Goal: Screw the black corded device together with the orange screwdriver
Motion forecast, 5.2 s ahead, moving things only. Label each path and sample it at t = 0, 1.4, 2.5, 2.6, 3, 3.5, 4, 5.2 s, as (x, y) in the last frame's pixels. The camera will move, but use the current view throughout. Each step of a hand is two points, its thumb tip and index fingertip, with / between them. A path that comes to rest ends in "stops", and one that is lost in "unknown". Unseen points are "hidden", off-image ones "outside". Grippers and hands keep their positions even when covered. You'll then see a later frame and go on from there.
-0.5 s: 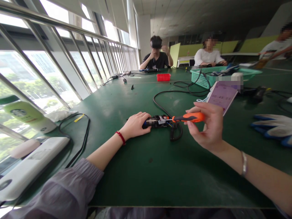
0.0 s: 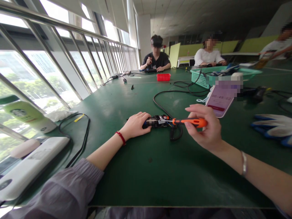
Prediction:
orange and black screwdriver: (187, 122) (186, 125) (181, 123) (184, 128) (185, 128) (184, 127) (181, 123) (185, 124)
right hand: (185, 123)/(186, 114) (182, 126)/(185, 118) (181, 128)/(184, 115) (179, 130)/(180, 120) (180, 130)/(181, 119) (180, 130)/(181, 118) (182, 128)/(184, 114) (182, 125)/(184, 116)

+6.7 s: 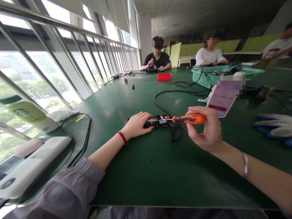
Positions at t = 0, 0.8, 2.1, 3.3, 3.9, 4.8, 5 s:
orange and black screwdriver: (186, 119) (188, 122) (187, 121) (187, 126) (185, 122) (187, 128) (183, 136)
right hand: (187, 124)/(188, 111) (185, 124)/(186, 115) (185, 124)/(187, 112) (184, 128)/(184, 117) (185, 127)/(186, 113) (183, 130)/(182, 124) (177, 144)/(176, 139)

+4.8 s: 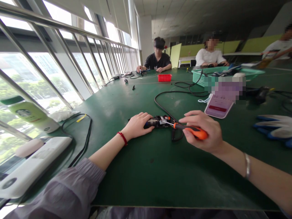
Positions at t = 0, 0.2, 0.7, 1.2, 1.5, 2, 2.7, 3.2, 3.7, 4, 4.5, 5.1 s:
orange and black screwdriver: (187, 129) (183, 137) (174, 159) (173, 141) (183, 128) (182, 126) (187, 116) (187, 114) (188, 115) (188, 115) (188, 111) (188, 111)
black corded device: (153, 122) (153, 122) (153, 122) (144, 118) (145, 118) (145, 118) (147, 118) stops
left hand: (154, 127)/(153, 120) (154, 127)/(152, 120) (154, 127)/(153, 120) (147, 122)/(146, 116) (146, 122)/(146, 116) (146, 122)/(146, 116) (148, 123)/(146, 118) stops
right hand: (183, 131)/(182, 125) (177, 144)/(176, 139) (172, 167)/(175, 165) (173, 148)/(169, 146) (181, 132)/(177, 133) (180, 129)/(175, 131) (187, 112)/(197, 122) (187, 112)/(196, 121) (188, 114)/(197, 120) (189, 113)/(196, 120) (192, 110)/(198, 112) (195, 108)/(198, 113)

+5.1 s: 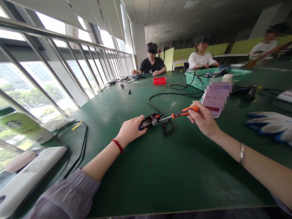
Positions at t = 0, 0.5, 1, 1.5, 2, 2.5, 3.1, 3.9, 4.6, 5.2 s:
orange and black screwdriver: (181, 114) (181, 115) (180, 115) (180, 118) (180, 118) (180, 119) (179, 117) (178, 116) (179, 117) (180, 119)
right hand: (188, 110)/(191, 115) (187, 112)/(195, 117) (186, 115)/(192, 116) (185, 116)/(194, 121) (184, 117)/(195, 123) (184, 119)/(192, 124) (184, 120)/(188, 120) (183, 119)/(187, 118) (182, 120)/(186, 120) (181, 120)/(189, 124)

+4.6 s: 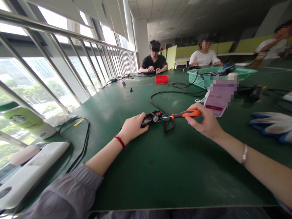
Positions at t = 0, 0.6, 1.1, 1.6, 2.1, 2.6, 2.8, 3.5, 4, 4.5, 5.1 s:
orange and black screwdriver: (182, 114) (183, 117) (183, 119) (182, 114) (182, 114) (183, 118) (182, 114) (177, 118) (171, 127) (171, 128) (170, 130)
black corded device: (146, 120) (146, 120) (146, 121) (146, 121) (146, 121) (146, 121) (146, 121) (138, 121) (98, 116) (89, 116) (129, 115)
left hand: (147, 126)/(145, 121) (147, 126)/(145, 121) (147, 126)/(145, 121) (147, 126)/(145, 121) (147, 126)/(145, 121) (147, 125)/(145, 121) (147, 126)/(145, 121) (142, 123)/(140, 120) (106, 116)/(99, 115) (94, 115)/(92, 112) (130, 116)/(131, 111)
right hand: (186, 118)/(190, 117) (185, 118)/(192, 122) (185, 118)/(193, 124) (186, 117)/(190, 118) (185, 117)/(189, 117) (184, 117)/(192, 123) (185, 117)/(188, 116) (179, 118)/(186, 125) (176, 131)/(180, 130) (176, 132)/(179, 131) (177, 133)/(177, 131)

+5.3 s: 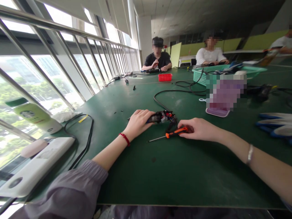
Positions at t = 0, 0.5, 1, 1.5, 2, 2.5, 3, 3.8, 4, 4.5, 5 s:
orange and black screwdriver: (173, 133) (173, 134) (173, 134) (172, 135) (172, 133) (171, 132) (171, 132) (170, 138) (169, 142) stops
left hand: (154, 122)/(154, 114) (114, 112)/(118, 108) (116, 113)/(122, 108) (118, 113)/(124, 111) (119, 113)/(122, 114) (124, 111)/(126, 111) (150, 118)/(152, 119) (147, 117)/(150, 118) (149, 116)/(152, 116) (152, 120)/(155, 118) (153, 122)/(157, 121)
right hand: (181, 136)/(180, 133) (183, 139)/(183, 136) (182, 138)/(183, 135) (180, 139)/(182, 135) (181, 137)/(181, 134) (179, 133)/(178, 130) (180, 134)/(179, 131) (179, 139)/(179, 135) (178, 142)/(179, 139) stops

